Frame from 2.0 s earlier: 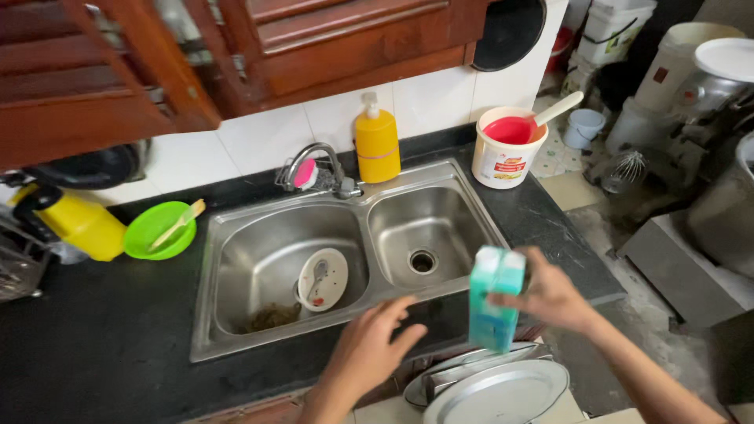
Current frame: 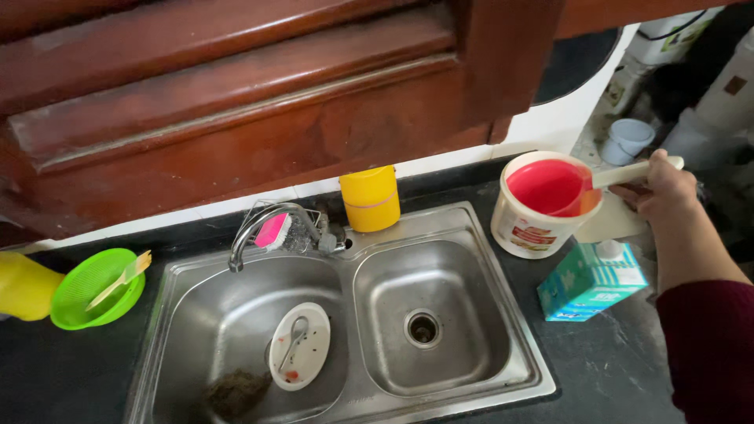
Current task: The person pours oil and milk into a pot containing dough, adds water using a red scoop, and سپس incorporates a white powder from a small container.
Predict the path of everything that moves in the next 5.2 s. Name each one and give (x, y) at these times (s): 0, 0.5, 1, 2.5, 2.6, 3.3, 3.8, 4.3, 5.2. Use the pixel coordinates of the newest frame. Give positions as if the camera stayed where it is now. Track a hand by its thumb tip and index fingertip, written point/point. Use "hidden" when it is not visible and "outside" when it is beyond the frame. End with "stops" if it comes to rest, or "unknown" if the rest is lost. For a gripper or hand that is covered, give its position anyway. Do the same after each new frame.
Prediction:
red scoop with white handle: (549, 188) (598, 144) (600, 264) (248, 314) (244, 315) (241, 322) stops
chrome faucet handle: (330, 243) (330, 243) (330, 243) (362, 238) stops
right hand: (659, 147)/(662, 165) outside outside (362, 246)/(363, 239) stops

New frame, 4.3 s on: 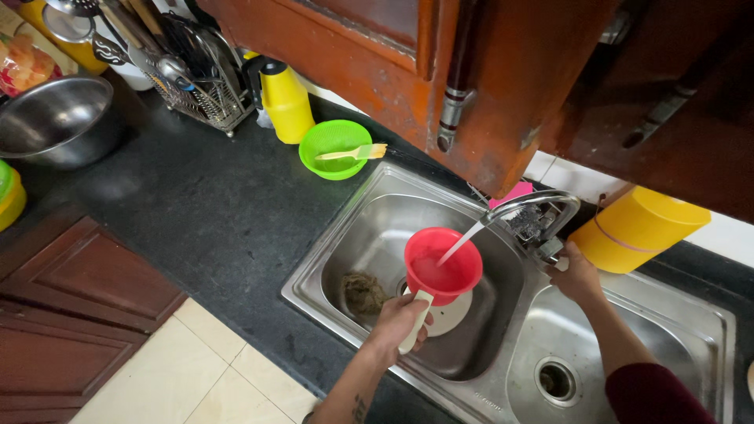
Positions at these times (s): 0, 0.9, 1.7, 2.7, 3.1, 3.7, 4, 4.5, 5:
red scoop with white handle: (443, 264) (441, 264) (439, 262) outside outside hidden hidden hidden hidden
left hand: (427, 305)/(431, 317) (424, 303)/(430, 313) (421, 304)/(428, 313) outside outside unknown
right hand: (545, 267)/(557, 254) (542, 262)/(554, 252) (547, 259)/(548, 259) outside outside unknown

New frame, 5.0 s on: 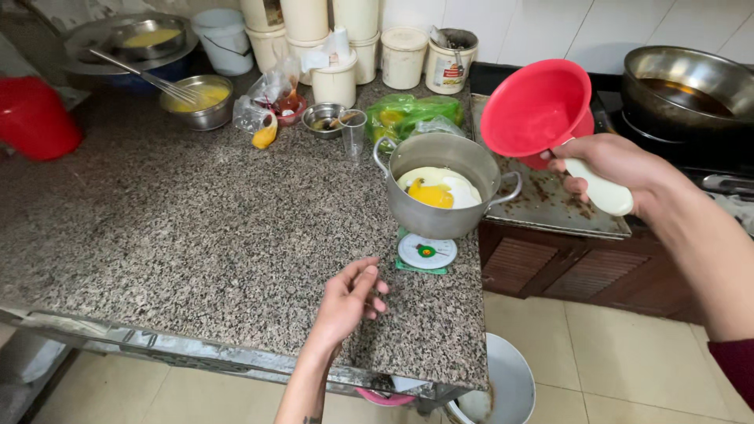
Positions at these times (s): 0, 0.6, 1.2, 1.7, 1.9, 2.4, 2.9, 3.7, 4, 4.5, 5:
red scoop with white handle: (538, 111) (533, 102) (535, 94) (532, 94) (530, 92) (528, 91) (529, 92) (527, 93) (528, 93) (523, 93) (518, 96)
right hand: (550, 153)/(554, 156) (546, 142)/(543, 145) (552, 138)/(544, 137) (550, 140)/(541, 139) (551, 137)/(543, 140) (549, 137)/(537, 150) (548, 137)/(544, 146) (547, 136)/(558, 149) (547, 138)/(558, 150) (544, 136)/(556, 152) (539, 139)/(545, 151)

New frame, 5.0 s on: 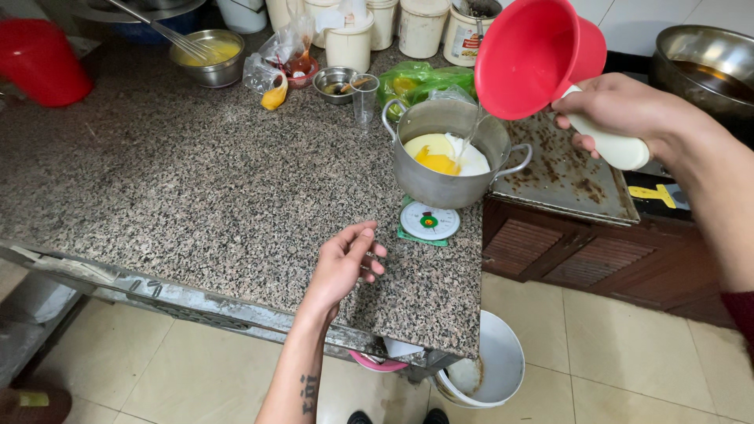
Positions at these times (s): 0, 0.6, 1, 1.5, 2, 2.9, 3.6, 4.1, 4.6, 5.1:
red scoop with white handle: (537, 59) (538, 58) (537, 58) (535, 57) (535, 57) (534, 58) (533, 57) (533, 56) (557, 37) (694, 191)
left hand: (370, 234)/(379, 224) (369, 235)/(378, 224) (370, 235)/(379, 225) (369, 235)/(378, 225) (369, 235)/(378, 225) (370, 236)/(379, 225) (370, 236)/(380, 225) (370, 234)/(380, 224) (370, 237)/(379, 227) (422, 282)/(432, 279)
right hand: (555, 107)/(560, 120) (554, 107)/(563, 122) (553, 106)/(563, 121) (553, 104)/(562, 123) (551, 105)/(561, 122) (549, 106)/(560, 122) (549, 105)/(560, 123) (547, 104)/(560, 122) (574, 77)/(564, 80) (697, 237)/(674, 239)

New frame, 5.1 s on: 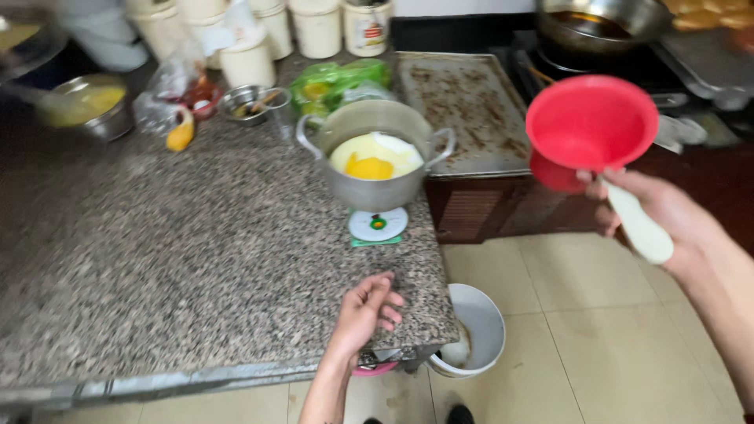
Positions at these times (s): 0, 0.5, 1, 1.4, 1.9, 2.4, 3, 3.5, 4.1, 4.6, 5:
red scoop with white handle: (589, 130) outside outside outside outside outside outside outside outside outside outside
left hand: (385, 284)/(394, 277) (620, 336)/(618, 334) outside outside outside outside outside outside outside outside outside
right hand: (602, 169)/(586, 175) outside outside outside outside outside outside outside outside outside outside

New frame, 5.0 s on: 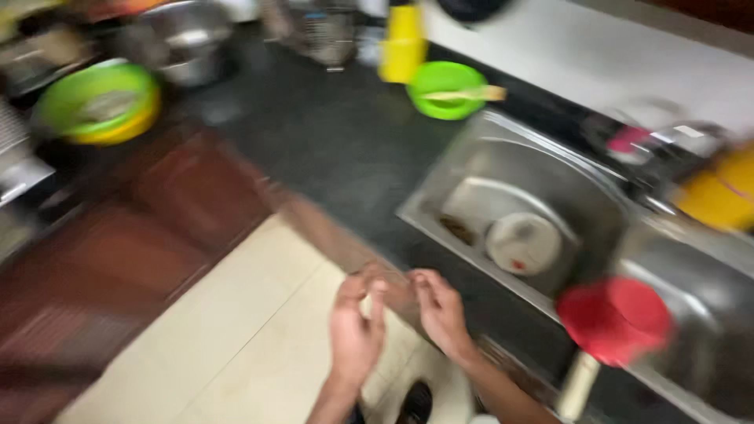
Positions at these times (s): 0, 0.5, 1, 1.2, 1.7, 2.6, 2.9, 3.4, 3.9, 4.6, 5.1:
left hand: (386, 289)/(389, 275) outside outside outside outside unknown
right hand: (425, 283)/(413, 282) outside outside outside outside outside outside outside outside outside outside

